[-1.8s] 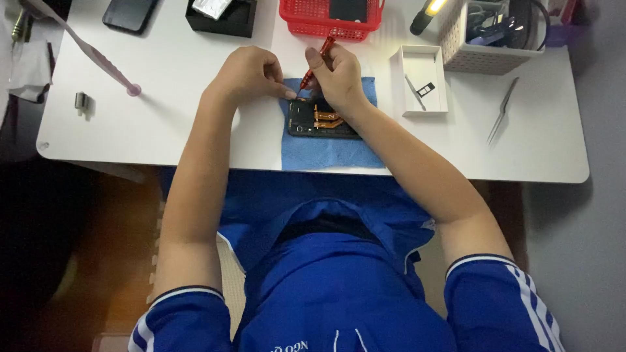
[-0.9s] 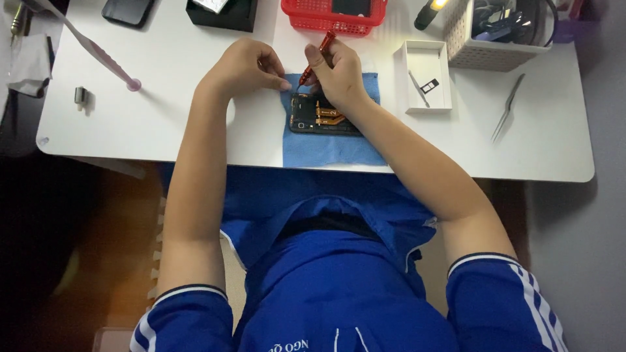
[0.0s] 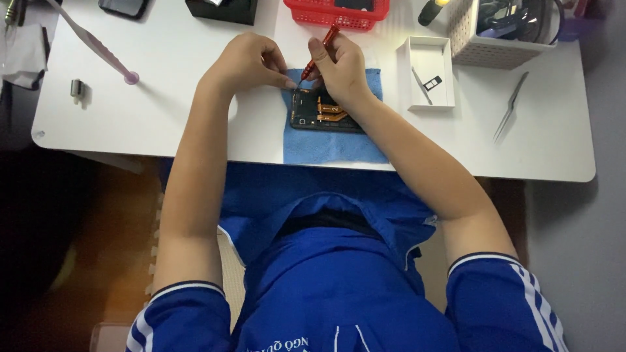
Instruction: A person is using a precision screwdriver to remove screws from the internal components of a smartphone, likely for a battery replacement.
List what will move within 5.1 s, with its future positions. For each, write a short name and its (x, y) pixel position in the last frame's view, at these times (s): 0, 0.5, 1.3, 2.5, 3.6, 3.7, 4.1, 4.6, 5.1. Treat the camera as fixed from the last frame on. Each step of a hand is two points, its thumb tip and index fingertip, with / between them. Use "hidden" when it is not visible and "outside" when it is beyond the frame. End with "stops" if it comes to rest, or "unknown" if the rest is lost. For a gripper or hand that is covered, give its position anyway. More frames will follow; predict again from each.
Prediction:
red precision screwdriver: (317, 56) (318, 56) (319, 56) (299, 58) (298, 66) stops
left hand: (294, 90)/(282, 76) (293, 88)/(281, 76) (295, 89)/(283, 76) (302, 82)/(291, 78) (308, 91)/(305, 66) (307, 88)/(300, 73) (305, 86)/(288, 71) (305, 81)/(298, 76) (300, 76)/(303, 79)
right hand: (312, 40)/(316, 54) (312, 41)/(317, 52) (314, 41)/(317, 53) (284, 41)/(286, 29) (286, 44)/(284, 37) (283, 46)/(282, 37) (283, 46)/(281, 38) (287, 42)/(285, 35) (290, 40)/(288, 31)

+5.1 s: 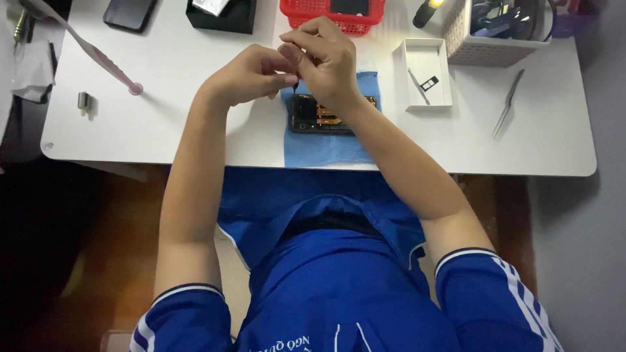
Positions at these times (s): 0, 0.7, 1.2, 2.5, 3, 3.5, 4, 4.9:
red precision screwdriver: (295, 70) (296, 71) (297, 69) (295, 73) (309, 62) (350, 32) (346, 37) (328, 49)
left hand: (297, 80)/(301, 83) (306, 92)/(301, 85) (298, 86)/(297, 87) (305, 94)/(309, 76) (303, 98)/(306, 74) (300, 76)/(297, 77) (300, 78)/(298, 77) (293, 81)/(296, 75)
right hand: (286, 45)/(284, 37) (285, 48)/(281, 39) (287, 47)/(283, 38) (287, 52)/(280, 40) (298, 45)/(304, 53) (343, 10)/(350, 23) (339, 14)/(345, 28) (330, 18)/(326, 39)

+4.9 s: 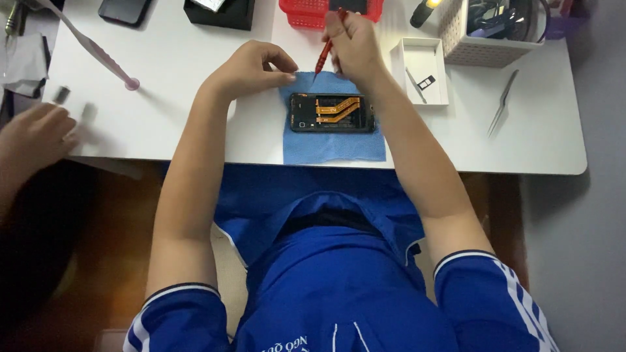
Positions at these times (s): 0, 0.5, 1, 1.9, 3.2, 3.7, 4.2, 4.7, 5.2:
left hand: (292, 78)/(295, 72) (291, 89)/(295, 75) (292, 89)/(295, 74) (295, 86)/(295, 72) (295, 87)/(294, 73) (294, 86)/(294, 75) (317, 93)/(299, 76) (317, 93)/(299, 77) (308, 82)/(299, 78)
right hand: (330, 15)/(325, 37) (321, 23)/(319, 48) stops

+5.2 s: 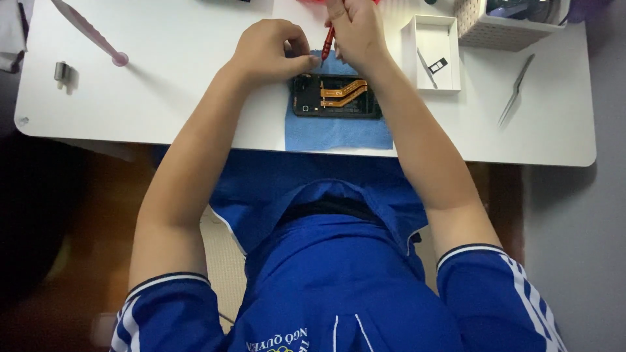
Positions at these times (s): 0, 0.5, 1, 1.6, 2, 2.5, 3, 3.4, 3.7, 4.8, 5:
red precision screwdriver: (330, 34) (329, 36) (327, 36) (324, 36) (320, 43) (330, 50) (324, 48) stops
left hand: (313, 62)/(303, 57) (313, 63)/(303, 58) (310, 62)/(302, 56) (311, 64)/(303, 59) (331, 75)/(318, 61) (337, 74)/(334, 46) (341, 75)/(336, 45) (338, 78)/(333, 52) (340, 75)/(344, 40) (324, 65)/(341, 53) (337, 76)/(322, 58)
right hand: outside/(327, 25) outside/(325, 28) (325, 2)/(323, 27) (315, 15)/(320, 29) (307, 37)/(305, 13) (316, 22)/(310, 23) (320, 14)/(315, 22) (320, 12)/(316, 18) (322, 11)/(318, 20) (322, 12)/(322, 20) (323, 11)/(321, 25)

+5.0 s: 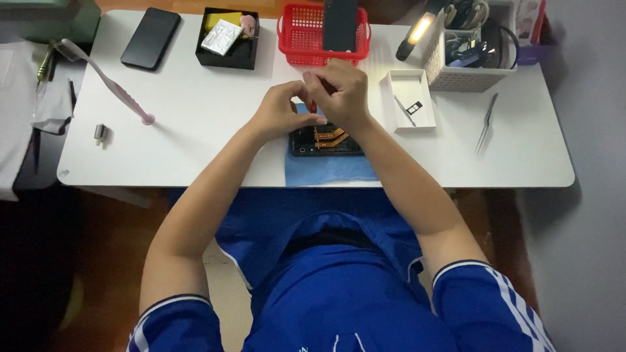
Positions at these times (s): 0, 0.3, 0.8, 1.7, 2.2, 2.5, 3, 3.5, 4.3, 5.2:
red precision screwdriver: (312, 101) (314, 101) (313, 99) (342, 68) (340, 71) (340, 71) (339, 79) (346, 145) (343, 150) (340, 147)
left hand: (325, 121)/(312, 107) (323, 120)/(327, 100) (322, 119)/(321, 106) (306, 127)/(290, 109) (307, 123)/(291, 105) (309, 120)/(291, 104) (301, 94)/(287, 99) stops
right hand: (308, 73)/(308, 82) (308, 72)/(309, 84) (305, 77)/(302, 78) (334, 47)/(343, 54) (332, 52)/(342, 56) (332, 50)/(341, 58) (337, 64)/(340, 71) (352, 145)/(350, 142) (346, 149)/(346, 147) (338, 145)/(337, 145)

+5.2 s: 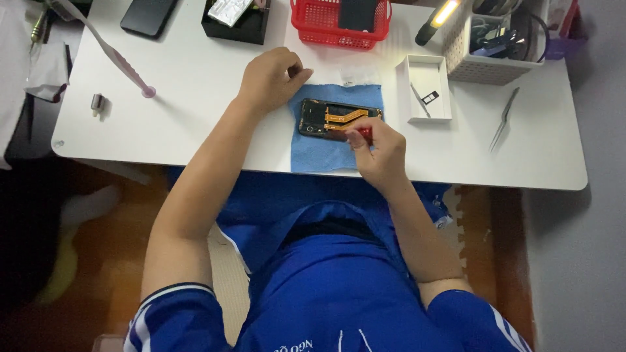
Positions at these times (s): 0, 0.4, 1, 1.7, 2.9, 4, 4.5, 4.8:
red precision screwdriver: (352, 134) (334, 113) (328, 110) (336, 104) (333, 103) stops
left hand: (310, 71)/(297, 76) (330, 136)/(326, 115) (329, 127)/(325, 120) (343, 138)/(336, 109) (335, 133)/(334, 113) (325, 132)/(335, 127) (327, 132)/(337, 126) (329, 132)/(332, 131)
right hand: (351, 132)/(348, 132) (334, 95)/(334, 100) (321, 94)/(321, 75) (327, 98)/(323, 77) (326, 98)/(317, 78) (323, 103)/(316, 83) (322, 102)/(320, 110) (320, 100)/(317, 107)

